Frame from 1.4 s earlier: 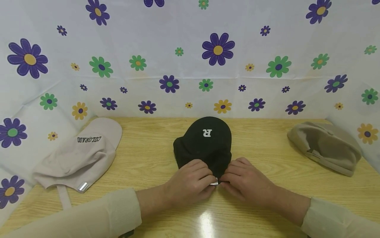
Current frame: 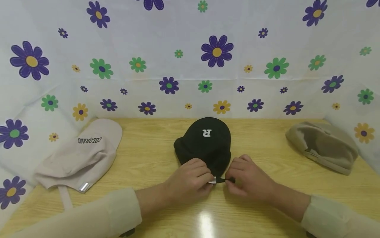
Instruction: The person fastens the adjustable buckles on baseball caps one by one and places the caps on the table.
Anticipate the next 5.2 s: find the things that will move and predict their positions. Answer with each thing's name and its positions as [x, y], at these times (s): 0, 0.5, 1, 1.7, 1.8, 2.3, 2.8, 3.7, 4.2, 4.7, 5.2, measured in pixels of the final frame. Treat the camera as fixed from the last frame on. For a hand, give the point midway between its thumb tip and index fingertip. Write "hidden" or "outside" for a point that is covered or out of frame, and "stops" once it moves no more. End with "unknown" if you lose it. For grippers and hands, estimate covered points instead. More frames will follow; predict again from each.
right hand: [220, 177] [221, 176] [221, 176] [212, 178] [212, 179] [213, 179] [214, 179] [218, 180] [220, 180] [222, 180] [224, 180]

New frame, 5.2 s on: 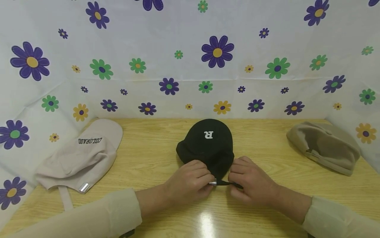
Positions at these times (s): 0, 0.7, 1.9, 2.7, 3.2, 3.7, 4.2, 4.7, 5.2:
left hand: [205, 178] [203, 176] [202, 174] [209, 178] [209, 179] [213, 181] [213, 177] [212, 180] [203, 178]
right hand: [225, 180] [227, 180] [229, 175] [219, 179] [216, 180] [216, 180] [217, 178] [216, 178] [216, 167]

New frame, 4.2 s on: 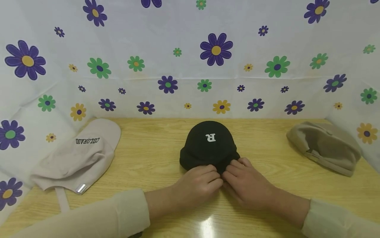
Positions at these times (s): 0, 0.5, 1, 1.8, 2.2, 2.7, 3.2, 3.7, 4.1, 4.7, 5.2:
black baseball cap with white R: [210, 148] [210, 150] [208, 149] [211, 149] [213, 149] [218, 148] [230, 147] [236, 146] [241, 146] [256, 145] [266, 146]
left hand: [212, 177] [211, 180] [202, 178] [200, 175] [199, 176] [192, 173] [180, 170] [169, 166] [164, 164] [148, 160] [132, 157]
right hand: [216, 179] [215, 178] [215, 167] [210, 173] [212, 171] [216, 171] [227, 168] [233, 168] [238, 167] [247, 165] [256, 166]

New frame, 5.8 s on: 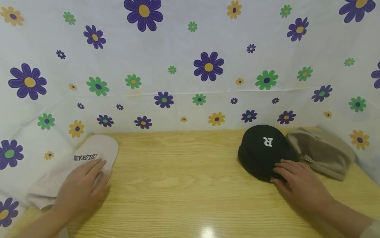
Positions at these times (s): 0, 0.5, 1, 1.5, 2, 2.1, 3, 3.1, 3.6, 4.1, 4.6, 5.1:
pale pink COLORADO baseball cap: [78, 173] [79, 173] [84, 175] [92, 175] [105, 174] [108, 174] [126, 174] [129, 174] [140, 174] [141, 174] [145, 174] [157, 173]
left hand: [106, 165] [93, 167] [96, 168] [106, 169] [118, 169] [120, 170] [138, 171] [140, 171] [150, 173] [129, 172] [129, 173] [140, 172]
right hand: [262, 173] [264, 169] [266, 167] [262, 168] [254, 168] [252, 168] [242, 171] [242, 171] [236, 173] [233, 174] [229, 175] [228, 176]

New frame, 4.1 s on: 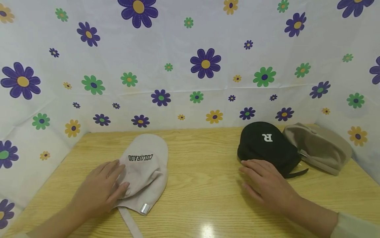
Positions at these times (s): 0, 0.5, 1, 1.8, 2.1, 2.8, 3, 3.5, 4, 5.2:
pale pink COLORADO baseball cap: [138, 173] [142, 173] [154, 172] [179, 171] [188, 171] [201, 170] [200, 170] [199, 170] [200, 170] [198, 167]
left hand: [126, 172] [126, 172] [137, 171] [158, 170] [167, 170] [177, 169] [172, 173] [169, 187] [193, 209] [198, 214]
right hand: [231, 172] [227, 173] [225, 174] [220, 178] [217, 179] [212, 182] [211, 183] [210, 195] [208, 201] [206, 190]

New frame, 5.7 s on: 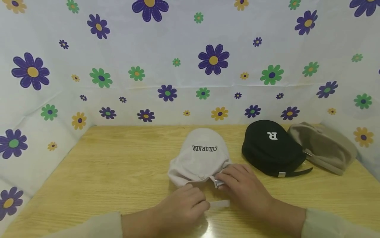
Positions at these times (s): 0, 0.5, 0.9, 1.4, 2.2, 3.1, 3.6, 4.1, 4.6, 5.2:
left hand: [200, 202] [199, 188] [187, 171] [160, 169] [198, 188] [196, 186] [199, 189] [200, 191] stops
right hand: [210, 179] [209, 182] [207, 182] [212, 173] [207, 181] [206, 181] [206, 185] [207, 187] stops

